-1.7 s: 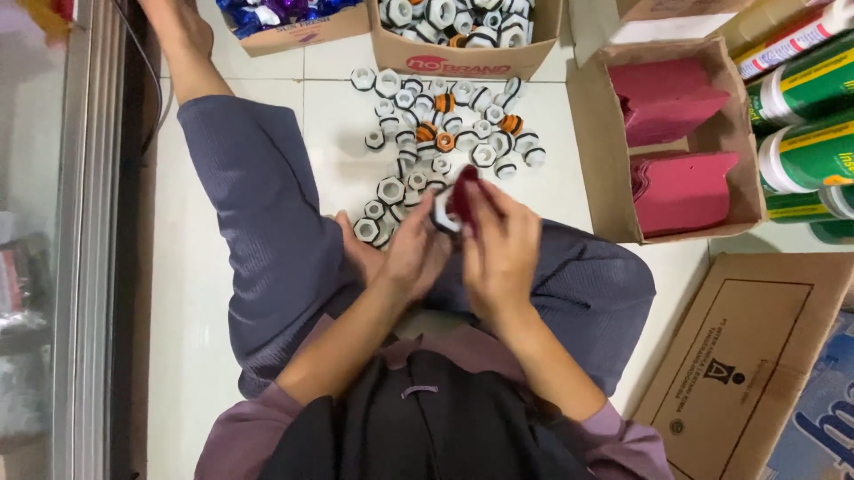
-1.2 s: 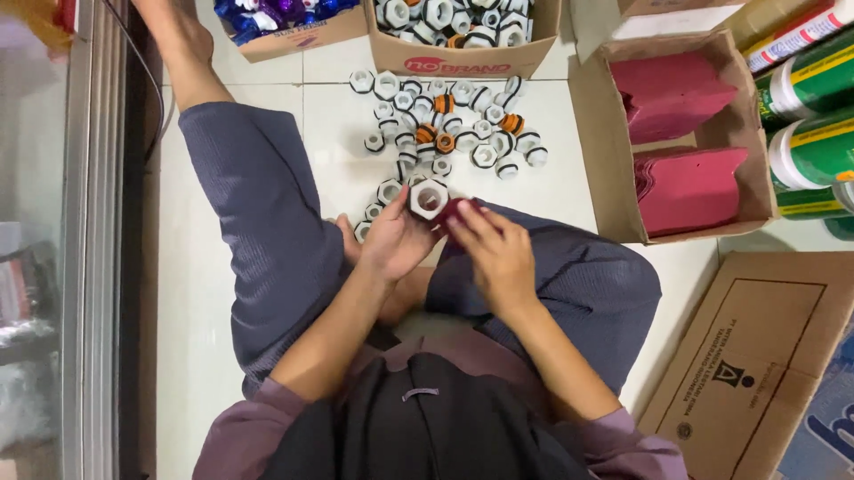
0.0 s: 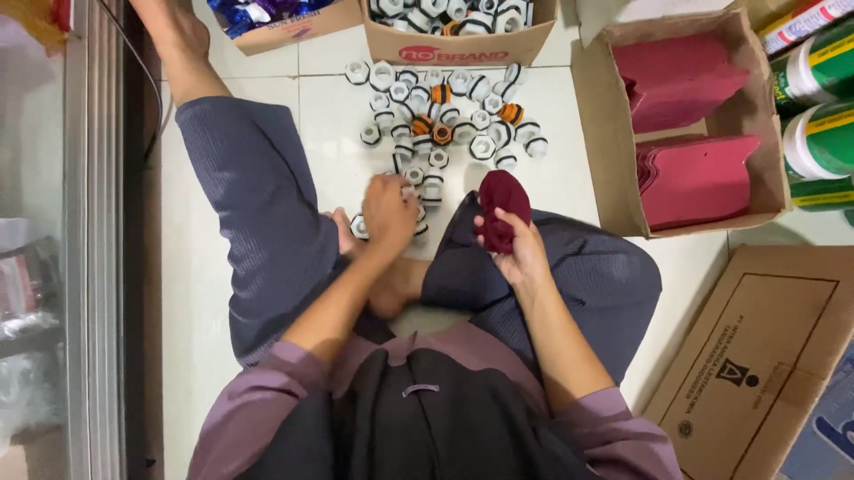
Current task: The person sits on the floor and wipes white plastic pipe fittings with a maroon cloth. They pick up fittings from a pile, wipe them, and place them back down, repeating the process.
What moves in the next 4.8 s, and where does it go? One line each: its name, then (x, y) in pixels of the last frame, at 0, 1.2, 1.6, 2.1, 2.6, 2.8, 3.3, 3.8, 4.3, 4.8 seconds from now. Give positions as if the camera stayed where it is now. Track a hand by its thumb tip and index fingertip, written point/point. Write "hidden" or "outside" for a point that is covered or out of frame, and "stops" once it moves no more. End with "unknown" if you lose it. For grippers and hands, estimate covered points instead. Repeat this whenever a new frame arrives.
maroon cloth: (502, 208) (450, 201) (422, 207) (456, 203) (464, 198) (419, 214) (440, 234) (438, 238) (431, 212) (413, 222)
large white pipe fitting with black ring: hidden (412, 200) (415, 226) (435, 215) (413, 204) (415, 210) (419, 226) (427, 215) (415, 214) (418, 200)
left hand: (409, 196)/(406, 185) (390, 175)/(415, 182) (426, 204)/(437, 186) (415, 196)/(426, 198) (387, 186)/(396, 210) (411, 199)/(425, 213) (396, 191)/(412, 196) (399, 180)/(432, 196) (396, 181)/(423, 192) (395, 179)/(430, 198)
right hand: (494, 207)/(500, 203) (474, 225)/(453, 195) (437, 228)/(425, 192) (460, 211)/(472, 179) (487, 217)/(466, 195) (460, 214)/(448, 191) (439, 225)/(431, 204) (410, 249)/(440, 237) (428, 235)/(432, 226) (414, 247)/(390, 228)

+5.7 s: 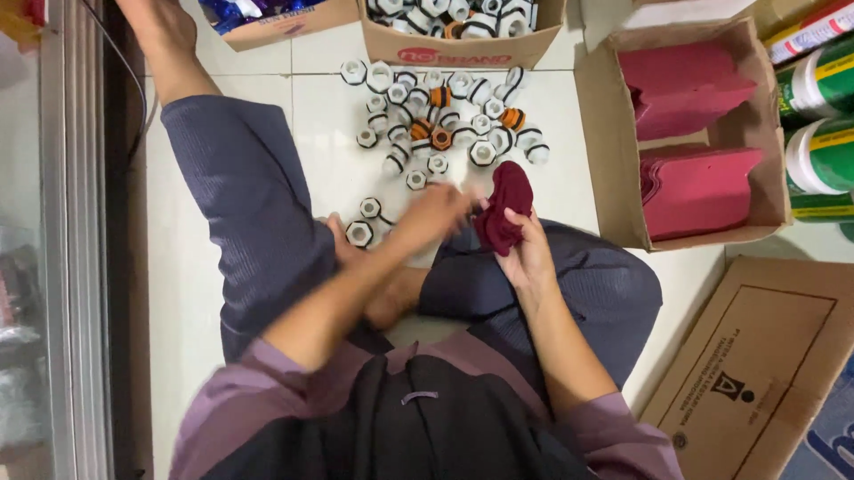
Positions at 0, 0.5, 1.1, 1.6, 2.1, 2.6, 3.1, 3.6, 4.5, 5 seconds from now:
maroon cloth: (506, 207) (512, 211) (487, 220) (438, 226) (444, 266) (446, 254) (427, 230) (460, 220) (480, 231) (518, 216)
white pipe fitting with black ring: hidden hidden (423, 217) (404, 216) (418, 237) (421, 241) (410, 237) (435, 215) (409, 212) hidden
left hand: (472, 196)/(466, 209) (433, 196)/(433, 186) (423, 196)/(431, 192) (386, 199)/(410, 204) (414, 228)/(430, 217) (407, 219)/(428, 225) (385, 211)/(408, 221) (429, 219)/(429, 201) (398, 196)/(419, 214) (440, 80)/(449, 102)
right hand: (502, 209)/(510, 190) (506, 213)/(518, 204) (483, 222)/(485, 212) (452, 244)/(434, 222) (451, 232)/(429, 239) (409, 263)/(436, 243) (429, 245)/(426, 244) (463, 236)/(467, 222) (490, 222)/(489, 211) (512, 222)/(512, 197)

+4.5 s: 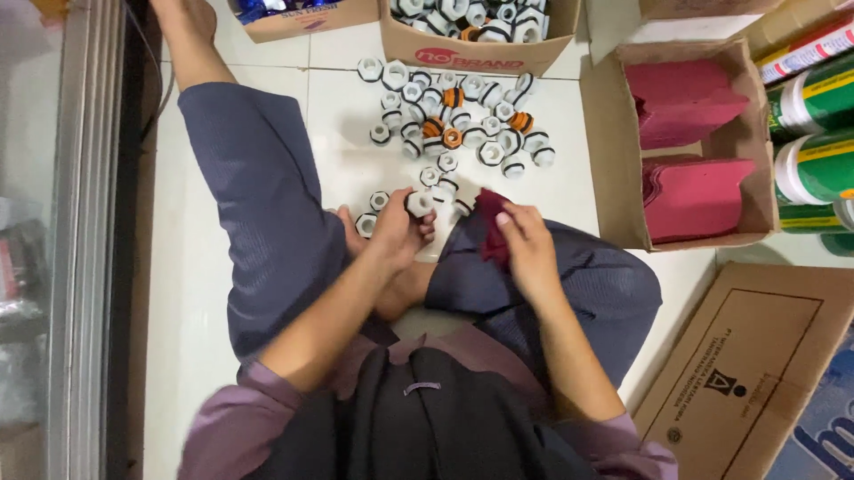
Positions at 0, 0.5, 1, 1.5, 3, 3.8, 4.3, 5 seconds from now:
maroon cloth: (491, 223) (525, 211) (518, 215) (456, 210) (470, 249) (432, 234) (472, 225) (494, 233)
white pipe fitting with black ring: hidden hidden hidden hidden (432, 221) (424, 200) (448, 213) hidden
left hand: (411, 187)/(431, 205) (459, 76)/(464, 99) (463, 224)/(460, 222) (442, 195)/(452, 208) (439, 235)/(425, 192) (417, 199)/(417, 185) (435, 216)/(449, 198) outside
right hand: (502, 214)/(499, 204) (520, 217)/(519, 194) (507, 218)/(516, 205) (452, 229)/(441, 197) (470, 242)/(458, 228) (445, 248)/(434, 237) (441, 232)/(472, 211) (500, 228)/(487, 207)

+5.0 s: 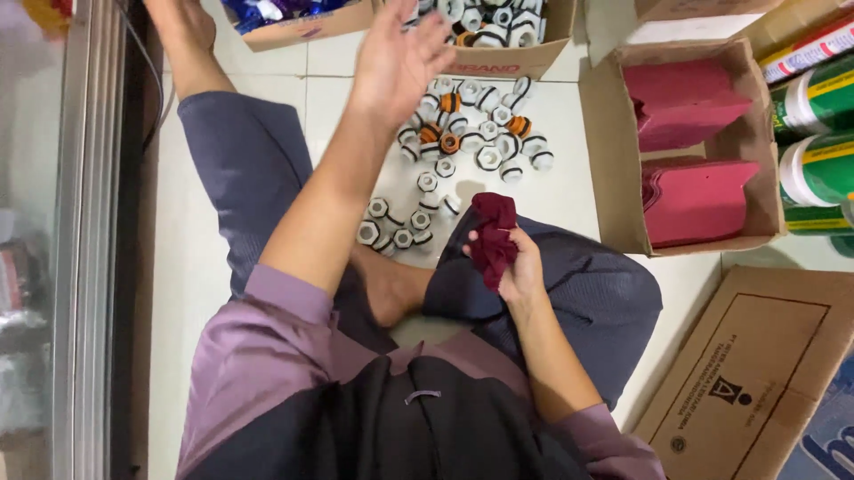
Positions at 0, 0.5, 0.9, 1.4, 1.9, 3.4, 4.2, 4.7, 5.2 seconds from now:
maroon cloth: (492, 237) (486, 217) (498, 225) (497, 225) (422, 202) (458, 218) (449, 247) (444, 250) (462, 256)
white pipe fitting with black ring: (378, 208) (378, 208) (378, 208) hidden hidden (400, 288) (376, 255) (361, 249) (366, 238)
left hand: outside (479, 235)/(466, 237) (439, 236)/(435, 220) (398, 202)/(394, 195) (421, 179)/(434, 196) (450, 260)/(420, 266) (433, 244)/(415, 249) (415, 236)/(388, 240) (422, 244)/(402, 225)
right hand: (498, 233)/(485, 212) (490, 209)/(492, 196) (489, 220)/(501, 203) (487, 221)/(494, 210) (423, 226)/(409, 196) (481, 205)/(463, 208) (456, 202)/(439, 224) (438, 245)/(450, 196) (455, 241)/(453, 223)

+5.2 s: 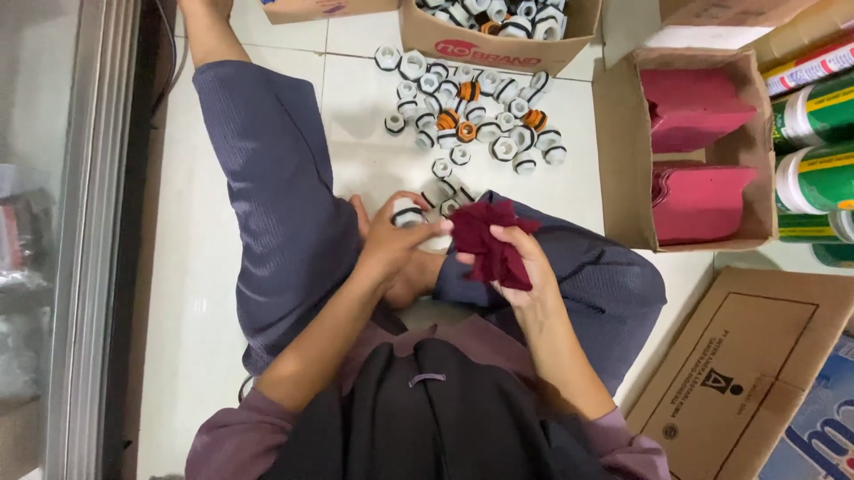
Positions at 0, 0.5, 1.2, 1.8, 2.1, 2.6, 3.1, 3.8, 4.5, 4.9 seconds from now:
maroon cloth: (490, 241) (439, 216) (478, 232) (463, 243) (471, 229) (460, 222) (463, 256) (511, 209) (536, 207) (515, 212)
white pipe fitting with black ring: (407, 215) (427, 215) (457, 214) (453, 208) (444, 217) hidden hidden hidden hidden hidden
left hand: (451, 227)/(431, 208) (425, 194)/(418, 201) (451, 202)/(466, 198) (403, 201)/(396, 191) (431, 197)/(400, 187) (428, 197)/(434, 193) (444, 208)/(458, 230) (510, 156)/(497, 158) (437, 218)/(433, 191) (417, 209)/(398, 196)
right hand: (485, 226)/(482, 208) (445, 243)/(434, 213) (491, 215)/(481, 190) (452, 241)/(450, 237) (468, 240)/(464, 209) (461, 237)/(443, 206) (460, 247)/(447, 231) (512, 210)/(519, 202) (525, 203)/(522, 202) (536, 191)/(503, 200)

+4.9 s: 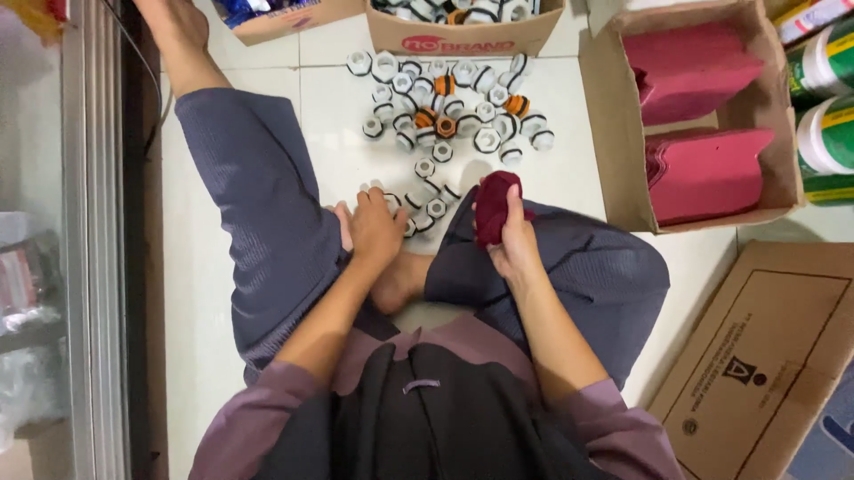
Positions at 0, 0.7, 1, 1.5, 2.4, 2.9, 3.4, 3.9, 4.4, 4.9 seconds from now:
maroon cloth: (496, 205) (443, 217) (417, 228) (446, 245) (473, 232) (429, 240) (407, 235) (489, 234) (510, 220) (500, 227)
white hexagonal pipe fitting with black ring: hidden (399, 222) (405, 222) (412, 222) (437, 226) (412, 248) (412, 170) (412, 98) hidden hidden
left hand: (403, 211)/(382, 200) (395, 196)/(407, 225) (409, 191)/(431, 218) (399, 198)/(423, 201) (428, 222)/(454, 225) (413, 200)/(435, 209) (405, 195)/(430, 206) (388, 68)/(433, 103) (424, 184)/(422, 178) (438, 197)/(432, 205)
right hand: (514, 181)/(484, 193) (466, 256)/(440, 218) (421, 253)/(400, 222) (464, 264)/(433, 252) (442, 243)/(469, 216) (415, 257)/(411, 221) (412, 261)/(402, 238) (476, 244)/(478, 211) (492, 224)/(505, 210) (498, 208)/(499, 202)

